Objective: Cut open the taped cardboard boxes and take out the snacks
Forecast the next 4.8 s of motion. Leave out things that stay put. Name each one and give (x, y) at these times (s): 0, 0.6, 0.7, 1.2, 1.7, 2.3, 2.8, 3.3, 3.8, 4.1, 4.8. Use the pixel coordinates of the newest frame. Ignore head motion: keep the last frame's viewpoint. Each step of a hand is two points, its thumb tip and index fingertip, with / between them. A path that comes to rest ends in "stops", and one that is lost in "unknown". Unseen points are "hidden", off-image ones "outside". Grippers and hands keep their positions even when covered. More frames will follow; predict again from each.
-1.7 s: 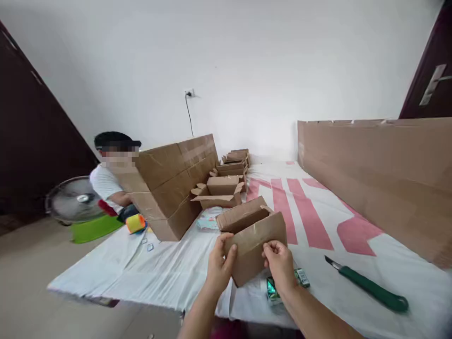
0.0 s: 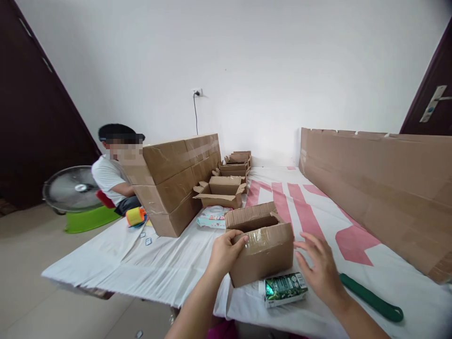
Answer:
green utility knife: (367, 295) (321, 269) (297, 275) (275, 270) (276, 270) (271, 264) (272, 265) (269, 261) (270, 261) (266, 257) (260, 236)
right hand: (299, 251)/(295, 244) (322, 277)/(317, 255) (301, 282)/(293, 259) (280, 281)/(275, 258) (282, 287)/(277, 262) (275, 272)/(271, 253) (273, 272)/(271, 255) (267, 267)/(267, 251) (271, 266)/(269, 250) (265, 262)/(266, 247) (265, 239)/(262, 232)

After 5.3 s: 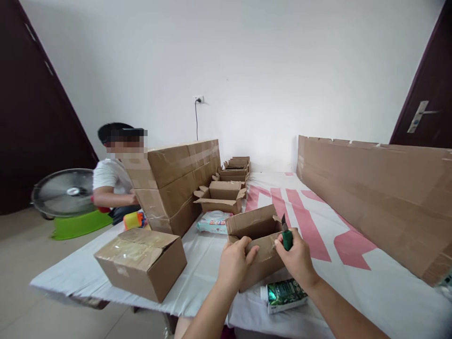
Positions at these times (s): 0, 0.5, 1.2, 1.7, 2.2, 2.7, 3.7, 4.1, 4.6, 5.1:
small open cardboard box: (258, 245) (262, 244) (257, 241) (266, 236) (275, 259) (278, 267) (239, 241) (233, 238) (220, 233) (217, 211)
green utility knife: (287, 238) (297, 241) (354, 279) (361, 284) (369, 290) (378, 297) (352, 284) (344, 289) stops
left hand: (253, 247)/(251, 247) (258, 246)/(256, 246) (251, 239)/(249, 240) (253, 257)/(251, 241) (246, 243)/(243, 243) (249, 267)/(253, 276) (214, 225)/(211, 217) (221, 225)/(223, 217) (224, 257)/(240, 250) (259, 273)/(260, 262)
right hand: (279, 238)/(282, 238) (288, 241)/(290, 241) (353, 279)/(348, 271) unknown

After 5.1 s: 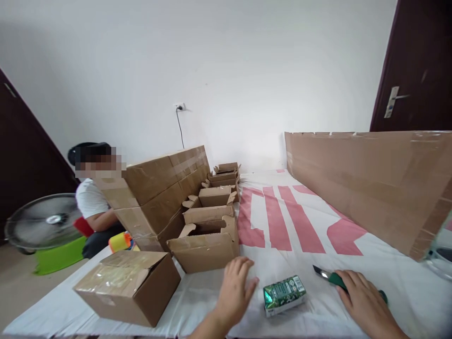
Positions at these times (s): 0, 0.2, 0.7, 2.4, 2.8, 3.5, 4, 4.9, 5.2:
green utility knife: (339, 281) (338, 281) (338, 281) (337, 281) (339, 281) (330, 247) (251, 254) (272, 260) (308, 262)
green drink carton: (284, 294) (289, 292) (214, 271) (201, 245) stops
cardboard box with shiny taped top: (129, 286) (129, 286) (129, 286) (129, 286) (159, 282) (267, 281) stops
left hand: (253, 278)/(254, 266) (288, 314)/(284, 275) (200, 282)/(215, 262) (96, 281)/(88, 272) (126, 277)/(114, 273) (237, 289)/(229, 267) stops
right hand: (338, 284)/(334, 273) (339, 284)/(334, 273) (338, 286)/(335, 275) (338, 287)/(335, 275) (338, 286)/(335, 275) (332, 253)/(324, 238) (257, 263)/(241, 258) (286, 266)/(268, 259) (320, 255)/(303, 259)

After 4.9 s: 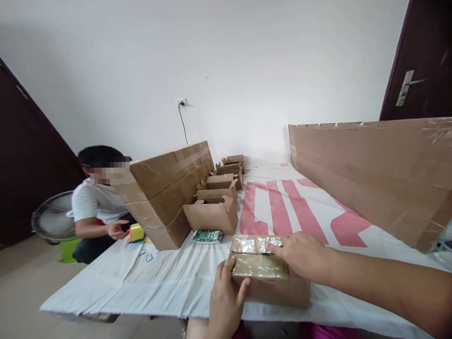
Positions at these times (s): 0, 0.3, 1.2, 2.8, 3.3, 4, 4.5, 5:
green utility knife: (275, 250) (310, 252) hidden hidden (340, 270) stops
cardboard box with shiny taped top: (270, 271) (268, 271) (290, 276) (293, 292) (292, 290) (280, 281) (278, 259) (279, 260)
left hand: (242, 276)/(233, 257) (241, 277)/(233, 258) (252, 293)/(251, 283) (264, 327)/(241, 269) (269, 336)/(238, 270) (252, 321)/(234, 252) (258, 249)/(256, 232) (257, 251)/(256, 234)
right hand: (289, 256)/(271, 250) (323, 245)/(305, 249) (325, 267)/(315, 240) (339, 292)/(330, 277) (332, 307)/(324, 293) (307, 270)/(295, 261) (292, 242)/(284, 235) (285, 243)/(280, 233)

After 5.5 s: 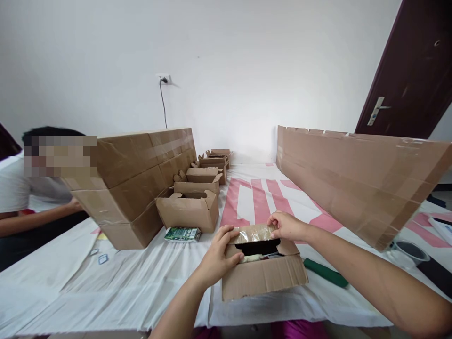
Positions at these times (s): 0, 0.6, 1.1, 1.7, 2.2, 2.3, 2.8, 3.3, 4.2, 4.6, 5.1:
right hand: (273, 238)/(268, 227) (273, 237)/(268, 227) (273, 239)/(268, 228) (269, 228)/(269, 227) (273, 227)/(269, 224) (271, 228)/(268, 226) (273, 242)/(273, 248) (277, 248)/(282, 254) (313, 244)/(315, 253) (313, 238)/(302, 233) (282, 241)/(270, 238)

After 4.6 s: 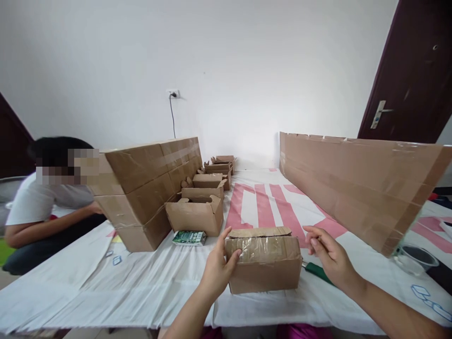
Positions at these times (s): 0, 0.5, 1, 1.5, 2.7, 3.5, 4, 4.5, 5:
left hand: (237, 249)/(230, 230) (238, 249)/(234, 233) (232, 241)/(234, 237) (227, 244)/(229, 246) (234, 241)/(237, 243) stops
right hand: (312, 239)/(302, 234) (282, 242)/(271, 239) (271, 246)/(261, 240) (246, 239)/(242, 242) (254, 260)/(251, 265) (293, 235)/(286, 221) (288, 254)/(277, 255) (278, 245)/(277, 251) (278, 233)/(276, 237)

